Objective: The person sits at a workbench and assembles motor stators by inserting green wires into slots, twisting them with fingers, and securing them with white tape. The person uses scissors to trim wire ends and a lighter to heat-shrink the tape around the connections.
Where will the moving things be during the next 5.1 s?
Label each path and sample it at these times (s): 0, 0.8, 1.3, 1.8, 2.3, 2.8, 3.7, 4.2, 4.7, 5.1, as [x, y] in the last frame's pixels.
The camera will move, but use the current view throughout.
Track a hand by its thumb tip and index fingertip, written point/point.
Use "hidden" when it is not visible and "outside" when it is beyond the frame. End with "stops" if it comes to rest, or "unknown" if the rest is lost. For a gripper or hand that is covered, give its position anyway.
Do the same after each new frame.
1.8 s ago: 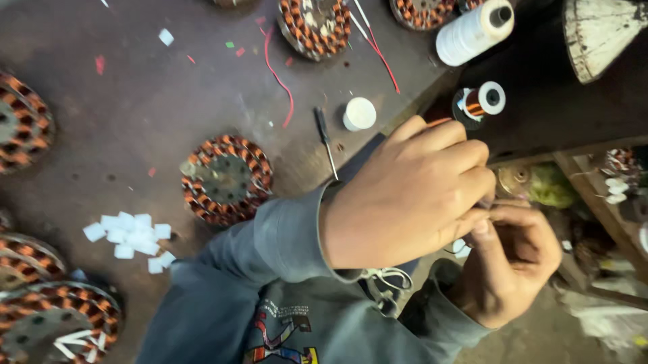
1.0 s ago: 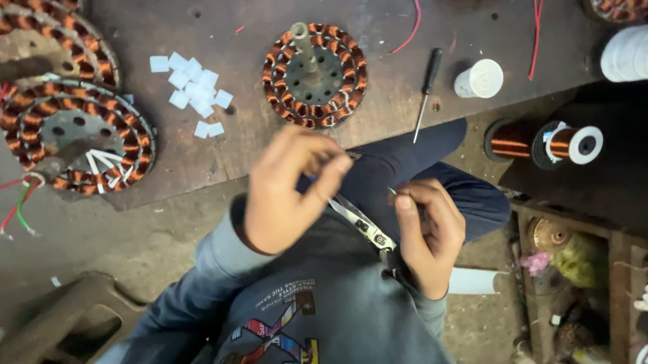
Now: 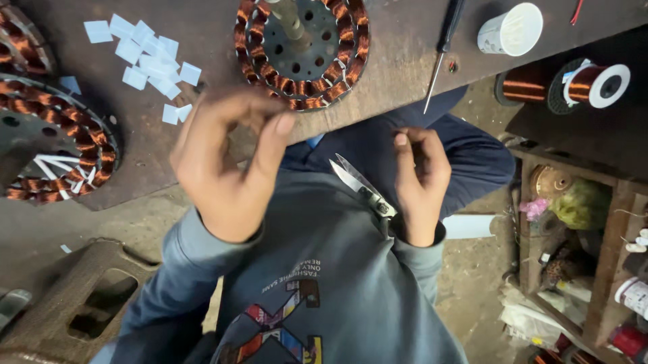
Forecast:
green wire with white sleeve: hidden hidden hidden [399, 123] [446, 149] [422, 147] [350, 115] [332, 126] [322, 105] [357, 106]
copper-wound stator with shaft: [302, 42] [302, 42] [302, 42] [302, 42] [302, 42] [302, 42] [302, 42] [311, 40] [318, 40] [318, 40]
left hand: [292, 121]/[273, 118] [354, 112]/[350, 107] [357, 110]/[353, 106] [403, 114]/[402, 114] [423, 173]/[425, 170] [364, 109]/[335, 52] [340, 122]/[335, 103] [325, 116]/[315, 83] [304, 133]/[294, 125] [302, 149]/[296, 137]
right hand: [402, 138]/[400, 138] [406, 171]/[404, 171] [410, 175]/[408, 174] [431, 154]/[435, 149] [451, 167]/[454, 150] [427, 115]/[428, 110] [352, 120]/[356, 111] [339, 129]/[343, 121] [325, 110]/[328, 99] [319, 111]/[322, 101]

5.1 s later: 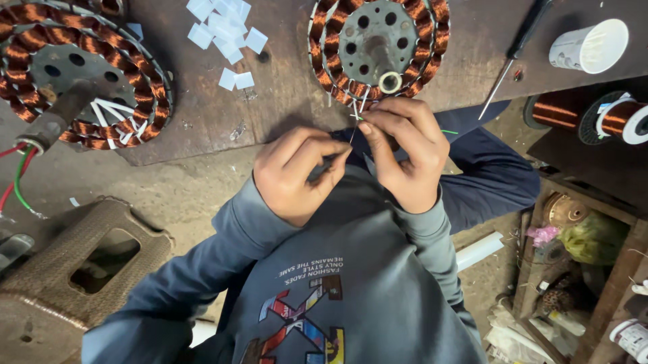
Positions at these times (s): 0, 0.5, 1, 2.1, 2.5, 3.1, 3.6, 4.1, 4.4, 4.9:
green wire with white sleeve: [405, 124] [445, 137] [448, 134] [397, 123] [377, 128] [388, 141] [396, 151] [425, 137] [418, 140] hidden
left hand: [341, 159]/[339, 147] [341, 163]/[339, 154] [343, 165]/[345, 152] [361, 108]/[359, 94] [364, 124]/[360, 72] [363, 130]/[368, 108] [365, 141]/[368, 121] [355, 131]/[360, 112] [357, 131]/[366, 112] [368, 147]/[384, 133]
right hand: [365, 123]/[370, 114] [365, 129]/[367, 117] [367, 128]/[370, 117] [372, 119]/[381, 108] [365, 121]/[372, 113] [394, 134]/[401, 129] [396, 159]/[409, 152] [443, 158]/[450, 122] [428, 169]/[442, 131] [398, 144]/[405, 139]

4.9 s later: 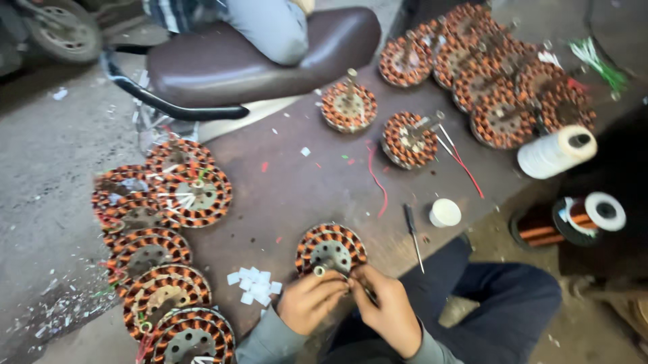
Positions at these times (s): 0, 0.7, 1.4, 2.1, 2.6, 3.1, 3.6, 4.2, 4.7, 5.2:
green wire with white sleeve: hidden hidden hidden [414, 297] [376, 283] [339, 270] [336, 269] [337, 266] [343, 267] [341, 270]
copper-wound stator with shaft: [331, 258] [331, 258] [331, 258] [331, 258] [331, 258] [326, 240] stops
left hand: [339, 296]/[341, 283] [338, 300]/[339, 289] [344, 296]/[343, 285] [335, 288]/[331, 290] [326, 280]/[327, 282] [325, 262]/[324, 268] [330, 274]/[325, 268] [336, 280]/[333, 277] [340, 280]/[333, 272] [333, 267]/[325, 263]
right hand: [352, 284]/[354, 279] [359, 302]/[359, 292] [359, 305]/[357, 295] [361, 309]/[360, 293] [347, 292]/[350, 283] [342, 274]/[344, 266] [338, 272]/[340, 265] [337, 269]/[341, 263] [345, 268]/[346, 263] [343, 274]/[344, 268]

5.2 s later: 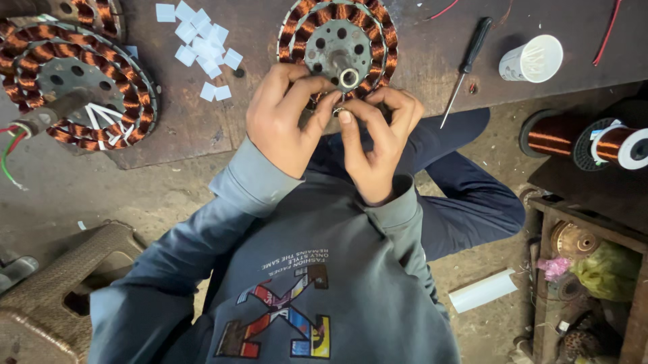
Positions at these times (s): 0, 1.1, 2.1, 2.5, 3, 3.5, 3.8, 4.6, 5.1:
green wire with white sleeve: [342, 109] [352, 117] [361, 118] [364, 119] [363, 121] [363, 125] [359, 123] [356, 122] [390, 134]
copper-wound stator with shaft: [338, 49] [338, 49] [343, 53] [343, 54] [340, 57] [338, 58] [334, 59] [332, 61] [337, 70]
left hand: [333, 98]/[325, 85] [329, 107]/[322, 91] [334, 120]/[331, 102] [324, 130]/[321, 113] [331, 141]/[329, 125] [312, 122]/[307, 109] [330, 145]/[323, 132] [319, 128]/[310, 116] [317, 163]/[309, 154]
right hand: [341, 116]/[347, 109] [338, 115]/[345, 107] [343, 114]/[352, 109] [345, 115]/[351, 108] [344, 116]/[351, 108] [342, 120]/[348, 113] [340, 119]/[347, 110] [342, 123]/[349, 115] [409, 79]/[421, 82]

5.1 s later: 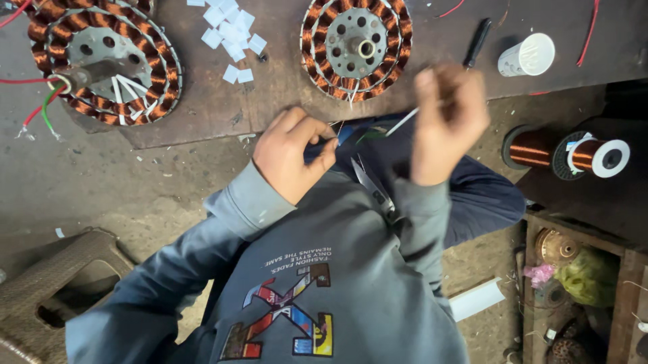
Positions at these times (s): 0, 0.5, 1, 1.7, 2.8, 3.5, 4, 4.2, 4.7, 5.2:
green wire with white sleeve: [403, 121] [470, 79] stops
left hand: [331, 148]/[324, 139] [351, 161]/[346, 147] [362, 119]/[372, 97] [367, 129]/[372, 118] [360, 126]/[368, 110] [372, 126]/[377, 114] [373, 124]/[380, 113] [371, 120]/[381, 110] [372, 122]/[383, 110] [376, 124]/[379, 111]
right hand: [424, 68]/[435, 71] [354, 117]/[358, 117] [388, 133]/[393, 147] [457, 145]/[506, 108] [387, 137]/[405, 116] [392, 118]/[402, 121] [371, 129]/[376, 132] [374, 129]/[378, 132] [382, 127]/[385, 128] [389, 124]/[389, 134]

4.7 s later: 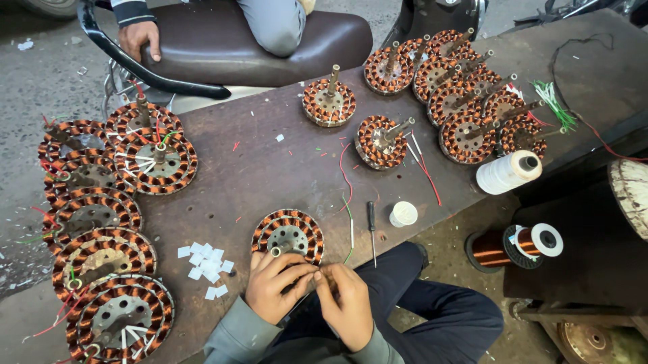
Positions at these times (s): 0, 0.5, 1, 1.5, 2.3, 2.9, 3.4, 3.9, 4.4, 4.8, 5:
left hand: [309, 277]/[312, 268] [313, 277]/[310, 269] [311, 273]/[309, 264] [305, 254]/[302, 246] [307, 251]/[303, 243] [291, 260]/[288, 249] [296, 267]/[293, 258] [306, 276]/[302, 267] [325, 351]/[321, 338] [318, 324]/[314, 302] [286, 317]/[289, 324]
right hand: [318, 276]/[321, 276] [322, 273]/[326, 278] [346, 272]/[340, 271] [364, 268]/[375, 250] [336, 245]/[337, 245] [376, 237]/[375, 233] [397, 336]/[406, 318] outside [355, 317]/[348, 305] [332, 340]/[333, 326] [336, 360]/[346, 345]

